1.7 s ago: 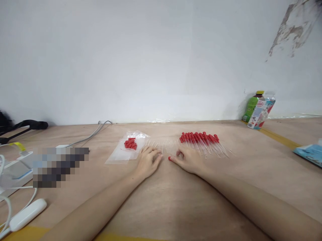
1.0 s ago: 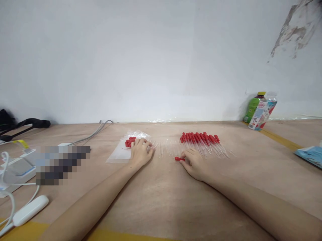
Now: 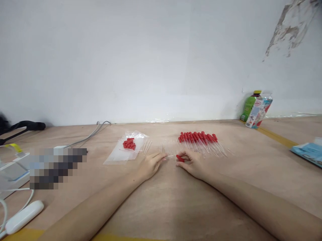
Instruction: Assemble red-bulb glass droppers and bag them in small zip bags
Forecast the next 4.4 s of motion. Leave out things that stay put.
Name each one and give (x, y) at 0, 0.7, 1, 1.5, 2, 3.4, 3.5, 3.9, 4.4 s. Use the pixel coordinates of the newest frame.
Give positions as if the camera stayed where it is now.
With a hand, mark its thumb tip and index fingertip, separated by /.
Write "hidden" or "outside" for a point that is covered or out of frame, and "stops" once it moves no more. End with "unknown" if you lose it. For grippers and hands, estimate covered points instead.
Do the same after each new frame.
red rubber bulb: (180, 158) (178, 158) (179, 160) (180, 158) (180, 162) (182, 135) hidden hidden hidden
left hand: (164, 159)/(169, 155) (165, 162)/(171, 158) (165, 163)/(172, 160) (166, 161)/(169, 157) (168, 164)/(170, 163) (166, 162)/(167, 158) (165, 161)/(166, 158) (156, 150)/(156, 150) (134, 144)/(131, 146)
right hand: (178, 164)/(178, 157) (178, 160)/(174, 160) (179, 161)/(175, 161) (179, 160)/(176, 160) (177, 164)/(176, 165) (183, 139)/(185, 141) (180, 142)/(182, 145) (179, 144)/(181, 145) (185, 153)/(186, 155)

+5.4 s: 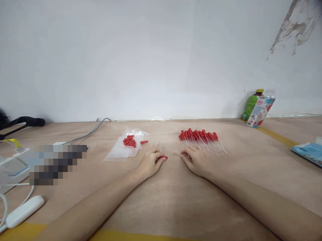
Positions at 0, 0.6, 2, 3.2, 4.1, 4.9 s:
red rubber bulb: (165, 157) (166, 153) (166, 158) (179, 137) stops
clear glass dropper tube: (177, 153) (176, 155) (175, 158) (186, 145) hidden hidden
left hand: (165, 157)/(166, 159) (166, 156)/(167, 156) (169, 161)/(170, 158) (167, 162)/(170, 158) (169, 163)/(173, 162) (146, 141)/(146, 141)
right hand: (183, 155)/(182, 157) (181, 158)/(179, 159) (180, 159)/(177, 158) (186, 144)/(187, 149) (175, 142)/(178, 145) (186, 148)/(187, 149)

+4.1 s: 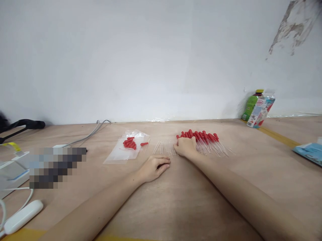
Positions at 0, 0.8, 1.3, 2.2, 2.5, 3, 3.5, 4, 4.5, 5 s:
stack of clear zip bags: (125, 149) (125, 149) (125, 149) (125, 149) (125, 149) (125, 149) (125, 149) (125, 149) (130, 148) (134, 148)
red rubber bulb: (144, 144) (147, 142) (148, 140) (165, 158) (166, 162) (165, 160) (165, 161) (165, 162) (195, 135) (196, 134)
clear glass dropper tube: hidden (181, 149) (181, 151) (174, 159) (175, 162) (176, 159) (175, 160) (175, 161) hidden hidden
left hand: (169, 165)/(174, 164) (146, 142)/(146, 143) (149, 142)/(149, 142) (167, 160)/(169, 159) (168, 163)/(170, 164) (168, 162)/(169, 159) (169, 162)/(169, 163) (169, 164)/(170, 163) (133, 137)/(132, 134) (135, 139)/(134, 139)
right hand: (176, 143)/(179, 146) (186, 149)/(187, 150) (187, 152)/(185, 152) (179, 162)/(177, 162) (180, 162)/(175, 164) (182, 160)/(178, 159) (180, 160)/(180, 162) (178, 160)/(180, 165) (194, 138)/(197, 145) (198, 138)/(200, 144)

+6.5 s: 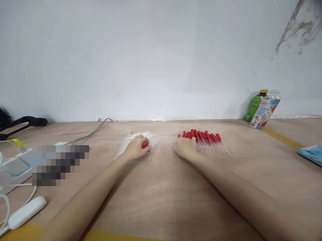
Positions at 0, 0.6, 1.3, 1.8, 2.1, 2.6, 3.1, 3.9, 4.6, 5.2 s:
red rubber bulb: hidden hidden (173, 164) (171, 158) (172, 163) (170, 164) (170, 163) (184, 136) hidden hidden
clear glass dropper tube: hidden (189, 150) (182, 158) (180, 159) (180, 163) (180, 164) (178, 163) hidden hidden hidden
left hand: (151, 147)/(148, 146) (149, 141)/(148, 145) (175, 166)/(176, 166) (172, 160)/(174, 160) (174, 162)/(175, 164) (175, 166)/(175, 166) (174, 165)/(175, 162) (171, 163)/(171, 164) (152, 146)/(149, 147) (169, 158)/(168, 160)
right hand: (177, 143)/(179, 146) (193, 150)/(195, 154) (188, 160)/(185, 159) (186, 162)/(182, 162) (186, 163)/(182, 164) (184, 164)/(183, 167) (183, 164)/(183, 168) (183, 138)/(187, 143) (170, 143)/(173, 145) (186, 152)/(185, 151)

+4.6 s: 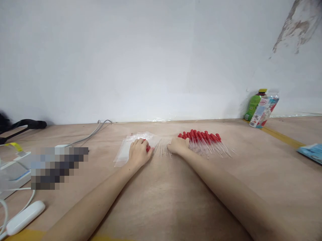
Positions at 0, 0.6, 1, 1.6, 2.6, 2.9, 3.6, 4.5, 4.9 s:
red rubber bulb: hidden (172, 160) (169, 158) (170, 158) (171, 165) (170, 166) (183, 132) hidden hidden
clear glass dropper tube: hidden (182, 150) (180, 159) (179, 161) (179, 165) (177, 166) (187, 140) hidden hidden
left hand: (152, 147)/(148, 148) (169, 160)/(168, 161) (170, 159)/(172, 160) (173, 161)/(173, 161) (175, 168)/(175, 167) (174, 167)/(175, 166) (170, 165)/(171, 165) (147, 144)/(146, 145) (148, 143)/(148, 144)
right hand: (170, 144)/(173, 146) (186, 152)/(185, 152) (186, 162)/(183, 162) (183, 164)/(182, 166) (184, 165)/(185, 169) (181, 164)/(182, 171) (187, 138)/(190, 145) (172, 148)/(174, 151) (183, 151)/(181, 150)

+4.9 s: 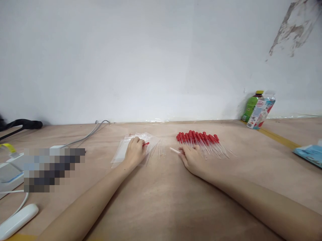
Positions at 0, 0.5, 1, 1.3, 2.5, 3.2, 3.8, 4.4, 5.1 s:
red rubber bulb: (146, 144) (169, 164) (167, 159) (168, 164) (171, 146) (174, 137) stops
clear glass dropper tube: (176, 151) (177, 158) (176, 161) (177, 164) (178, 152) hidden hidden (180, 147) (180, 147)
red rubber bulb: hidden hidden hidden hidden hidden hidden (136, 141) (164, 156) (166, 160)
clear glass dropper tube: hidden hidden hidden hidden hidden hidden hidden (177, 155) (176, 162)
left hand: (146, 144)/(147, 145) (171, 166)/(172, 166) (169, 159)/(169, 161) (170, 164)/(171, 166) (158, 149)/(158, 143) (140, 142)/(140, 141) (139, 141)/(140, 139) (166, 157)/(168, 157) (168, 162)/(169, 163)
right hand: (181, 152)/(179, 151) (183, 160)/(182, 160) (181, 164)/(179, 165) (182, 164)/(178, 165) (179, 152)/(180, 157) (173, 142)/(176, 145) (164, 144)/(167, 146) (184, 158)/(179, 156) (182, 162)/(176, 162)

